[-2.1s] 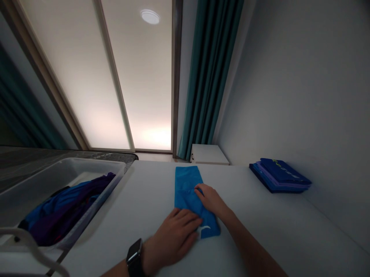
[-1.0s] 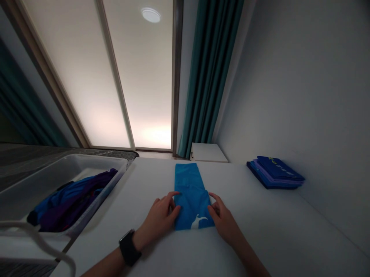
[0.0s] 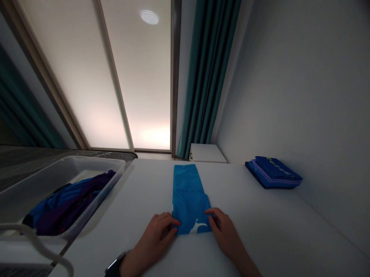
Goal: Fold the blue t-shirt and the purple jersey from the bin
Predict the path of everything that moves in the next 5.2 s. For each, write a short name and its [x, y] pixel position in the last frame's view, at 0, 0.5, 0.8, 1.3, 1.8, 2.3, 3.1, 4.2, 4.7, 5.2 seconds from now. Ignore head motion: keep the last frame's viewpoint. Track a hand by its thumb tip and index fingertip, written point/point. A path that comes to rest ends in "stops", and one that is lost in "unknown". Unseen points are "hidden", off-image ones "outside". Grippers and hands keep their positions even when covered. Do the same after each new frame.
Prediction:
left hand: [175, 228]/[180, 228] [191, 217]/[194, 198] [193, 216]/[195, 199] [189, 215]/[195, 200] [188, 215]/[193, 198] [186, 210]/[186, 192] [173, 196]/[175, 181] [170, 199]/[177, 186] [170, 198]/[178, 190] [177, 185]/[176, 191]
right hand: [209, 216]/[204, 215] [211, 214]/[206, 219] [211, 202]/[207, 203] [200, 188]/[200, 191] [202, 188]/[199, 186] [191, 197]/[190, 185] [208, 187]/[207, 179] [184, 204]/[186, 189] [175, 214]/[177, 195] [175, 214]/[177, 195]

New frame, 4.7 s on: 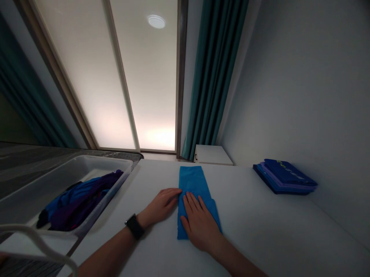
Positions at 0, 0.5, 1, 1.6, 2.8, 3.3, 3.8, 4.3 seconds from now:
left hand: [176, 200]/[184, 192] [183, 186]/[182, 193] [182, 190]/[182, 194] [181, 190]/[182, 191] [210, 224]/[206, 199] [204, 217]/[205, 198] [195, 236]/[201, 221] [194, 241]/[196, 231]
right hand: [181, 217]/[183, 197] [181, 216]/[183, 197] [182, 214]/[182, 198] [181, 218]/[180, 200] [211, 195]/[205, 187] [206, 209]/[201, 196] [204, 214]/[200, 201] [203, 234]/[200, 234]

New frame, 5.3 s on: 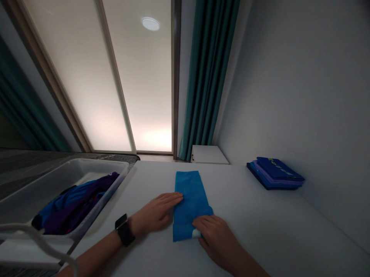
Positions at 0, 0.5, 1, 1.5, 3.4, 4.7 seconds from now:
blue t-shirt with white print: [191, 205] [192, 199] [191, 194] [191, 194] [190, 195] [189, 199]
left hand: [171, 215]/[187, 201] [180, 223]/[185, 218] [179, 200]/[178, 194] [175, 191]/[174, 181] [179, 175]/[181, 172] [205, 179]/[200, 183]
right hand: [202, 235]/[192, 229] [195, 203]/[197, 205] [189, 182]/[189, 181] [195, 172]/[194, 175] unknown

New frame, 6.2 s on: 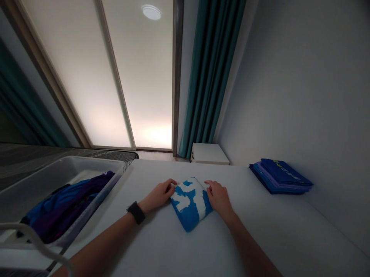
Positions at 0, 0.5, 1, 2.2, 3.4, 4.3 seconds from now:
left hand: [177, 186]/[178, 186] [174, 202]/[178, 196] [171, 213]/[176, 205] [178, 197]/[183, 182] [177, 211]/[181, 187] [173, 192]/[176, 180]
right hand: [210, 188]/[204, 183] [184, 212]/[183, 195] [191, 200]/[186, 188] [201, 189]/[202, 179] [191, 200]/[190, 185] [196, 195]/[193, 185]

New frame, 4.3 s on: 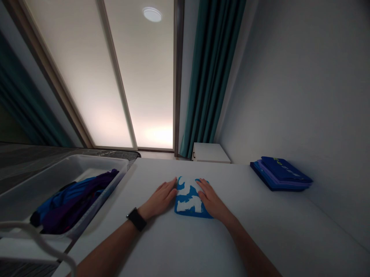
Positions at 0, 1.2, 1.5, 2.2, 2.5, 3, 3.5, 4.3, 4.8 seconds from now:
left hand: [176, 189]/[179, 178] [173, 187]/[176, 183] [169, 179]/[170, 170] [177, 183]/[175, 171] [197, 197]/[197, 182] [206, 202]/[204, 185] [208, 204]/[207, 188] [208, 204]/[207, 188] [206, 200]/[207, 185]
right hand: [198, 192]/[195, 183] [172, 216]/[176, 192] [198, 191]/[196, 181] [207, 180]/[202, 176] [210, 178]/[202, 174] [208, 178]/[201, 173] [216, 176]/[205, 170] [215, 175]/[206, 168] [218, 177]/[210, 169]

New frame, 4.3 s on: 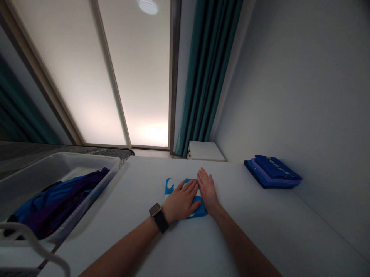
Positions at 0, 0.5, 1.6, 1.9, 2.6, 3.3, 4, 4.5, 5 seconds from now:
left hand: [201, 203]/[201, 186] [200, 198]/[201, 183] [161, 197]/[167, 180] [164, 198]/[169, 182] [163, 206]/[170, 184] [165, 219]/[169, 184] [164, 207]/[168, 182] [164, 190]/[172, 179] [162, 188]/[166, 176]
right hand: [210, 173]/[201, 166] [212, 175]/[204, 167] [181, 194]/[180, 183] [174, 198]/[175, 184] [174, 199]/[174, 185] [166, 209]/[168, 190] [167, 208]/[168, 191] [168, 207]/[167, 193] [198, 189]/[197, 181]

